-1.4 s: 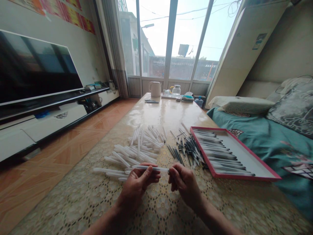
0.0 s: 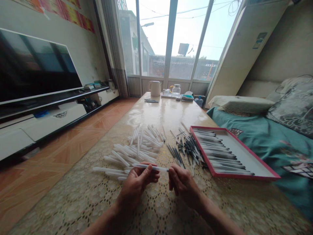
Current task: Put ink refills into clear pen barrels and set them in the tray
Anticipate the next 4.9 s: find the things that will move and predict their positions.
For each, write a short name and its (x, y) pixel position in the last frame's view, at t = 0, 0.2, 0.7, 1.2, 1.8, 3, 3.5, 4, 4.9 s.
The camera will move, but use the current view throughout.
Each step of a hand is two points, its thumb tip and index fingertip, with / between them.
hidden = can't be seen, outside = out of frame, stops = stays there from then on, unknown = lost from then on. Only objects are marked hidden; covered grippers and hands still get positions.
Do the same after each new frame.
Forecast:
clear pen barrel: (150, 167) (150, 167) (151, 168) (153, 172) (174, 153) (175, 153) (175, 154) (162, 166) (159, 170)
left hand: (154, 166)/(155, 167) (153, 166)/(155, 167) (153, 166)/(155, 167) (159, 173)/(161, 170) (144, 182)/(145, 180) unknown
right hand: (170, 170)/(170, 181) (169, 171)/(168, 176) (168, 170)/(170, 181) (164, 177)/(162, 175) (179, 161)/(178, 166) (181, 161)/(178, 162) (181, 162)/(178, 161) (176, 174)/(172, 175) (169, 174)/(171, 177)

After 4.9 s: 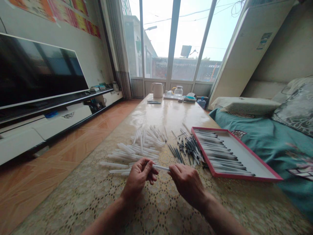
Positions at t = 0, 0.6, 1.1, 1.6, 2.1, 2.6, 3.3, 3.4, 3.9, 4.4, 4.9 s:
clear pen barrel: (160, 168) (161, 171) (195, 136) (213, 135) (217, 137) (208, 134) hidden hidden hidden hidden hidden
clear pen barrel: hidden hidden hidden hidden hidden hidden (159, 146) (159, 150) (152, 162) (145, 160) (141, 158)
black ink refill: hidden hidden hidden hidden hidden hidden hidden hidden hidden (171, 151) (167, 162)
left hand: (155, 162)/(153, 166) (156, 164)/(155, 168) (153, 160)/(151, 155) (154, 160)/(153, 156) (154, 160)/(152, 156) (147, 156)/(145, 154) (142, 154)/(141, 153) (143, 154)/(142, 154) (155, 160)/(158, 162) (148, 156)/(150, 159) (141, 155)/(142, 158)
right hand: (170, 172)/(171, 176) (168, 174)/(171, 184) (198, 145)/(194, 144) (219, 139)/(217, 140) (223, 140)/(222, 136) (209, 138)/(207, 133) (168, 148)/(168, 149) (172, 150)/(172, 152) (174, 158)/(173, 160) (175, 155)/(175, 155) (175, 166)/(177, 170)

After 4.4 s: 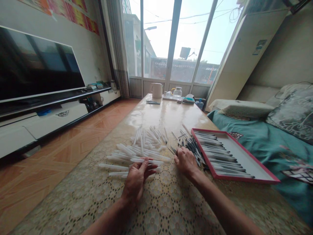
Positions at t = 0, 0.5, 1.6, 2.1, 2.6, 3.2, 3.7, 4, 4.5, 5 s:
clear pen barrel: (147, 161) (143, 159) (153, 161) (151, 163) (154, 164) stops
black ink refill: (173, 152) (170, 164) hidden hidden hidden hidden hidden hidden hidden hidden
left hand: (150, 158)/(152, 161) (143, 156)/(144, 159) (150, 162)/(154, 160) (153, 163)/(156, 161) (157, 164)/(159, 163) (158, 164)/(159, 164) (159, 164)/(160, 164) stops
right hand: (177, 156)/(176, 157) (178, 168)/(180, 172) (192, 156)/(187, 150) (185, 157)/(183, 157) (174, 166)/(176, 171) (174, 169)/(174, 168) (172, 170)/(173, 168) (173, 169)/(173, 171) (174, 168)/(171, 169) (174, 171)/(173, 173)

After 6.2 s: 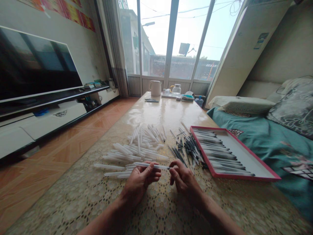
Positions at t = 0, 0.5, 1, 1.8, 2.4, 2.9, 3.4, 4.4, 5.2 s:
clear pen barrel: (151, 166) (151, 166) (151, 166) (155, 170) (175, 153) (173, 155) (161, 172) (157, 174) (157, 178)
left hand: (156, 164)/(158, 166) (156, 164)/(158, 166) (156, 164)/(158, 166) (163, 171)/(162, 169) (161, 155)/(164, 156) (158, 145)/(160, 143) (145, 164)/(143, 167) (150, 165)/(148, 172) (153, 172)/(152, 176)
right hand: (171, 169)/(170, 173) (170, 169)/(169, 174) (170, 170)/(171, 179) (166, 176)/(164, 173) (181, 162)/(177, 162) (180, 165)/(176, 163) (168, 179)/(167, 182) (168, 179)/(166, 182) (165, 181)/(167, 189)

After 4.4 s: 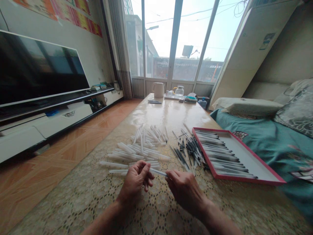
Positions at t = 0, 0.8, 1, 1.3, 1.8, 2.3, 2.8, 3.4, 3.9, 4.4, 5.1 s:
clear pen barrel: (158, 172) (159, 176) (160, 176) (180, 153) (215, 140) (209, 137) hidden hidden hidden hidden hidden
clear pen barrel: (158, 156) (158, 156) (158, 156) (158, 156) (158, 156) (158, 156) (156, 155) (150, 167) (145, 165) (145, 165) (138, 163)
black ink refill: hidden hidden hidden hidden hidden hidden hidden hidden hidden (176, 153) (166, 165)
left hand: (153, 164)/(150, 170) (155, 170)/(154, 175) (157, 170)/(155, 173) (154, 164)/(151, 157) (155, 164)/(153, 161) (154, 165)/(153, 162) (149, 162)/(148, 163) (154, 165)/(157, 166) (153, 164)/(154, 164) (151, 163)/(152, 164) (139, 159)/(141, 163)
right hand: (169, 178)/(168, 181) (166, 180)/(168, 187) (165, 179)/(167, 188) (185, 158)/(181, 157) (220, 142)/(218, 140) (212, 140)/(209, 139) (170, 159)/(168, 159) (173, 165)/(172, 167) (178, 157)/(179, 156) (179, 159)/(180, 161) (177, 169)/(173, 170)

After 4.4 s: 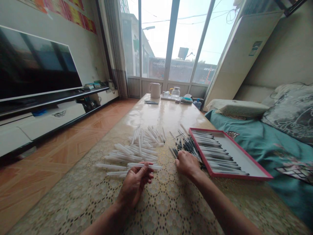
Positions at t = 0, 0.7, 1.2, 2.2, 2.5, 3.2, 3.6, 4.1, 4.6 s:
clear pen barrel: (145, 166) (137, 164) (139, 164) (144, 164) (145, 165) stops
black ink refill: (174, 153) (165, 166) (166, 167) hidden hidden hidden hidden hidden hidden
pile of black refills and pen tips: (186, 146) (186, 146) (186, 146) (183, 150) (183, 148) (180, 153) (179, 152) (174, 155) (174, 159)
left hand: (150, 164)/(151, 165) (138, 161)/(140, 164) (139, 162)/(142, 163) (145, 164)/(149, 164) (145, 164)/(149, 164) (148, 164)/(151, 165) (149, 164)/(152, 165) stops
right hand: (177, 160)/(178, 161) (176, 169)/(172, 170) (175, 169)/(172, 170) (188, 159)/(186, 150) (179, 163)/(177, 155) (179, 142)/(185, 137) (177, 149)/(178, 141) (171, 156)/(170, 146) (186, 157)/(184, 157)

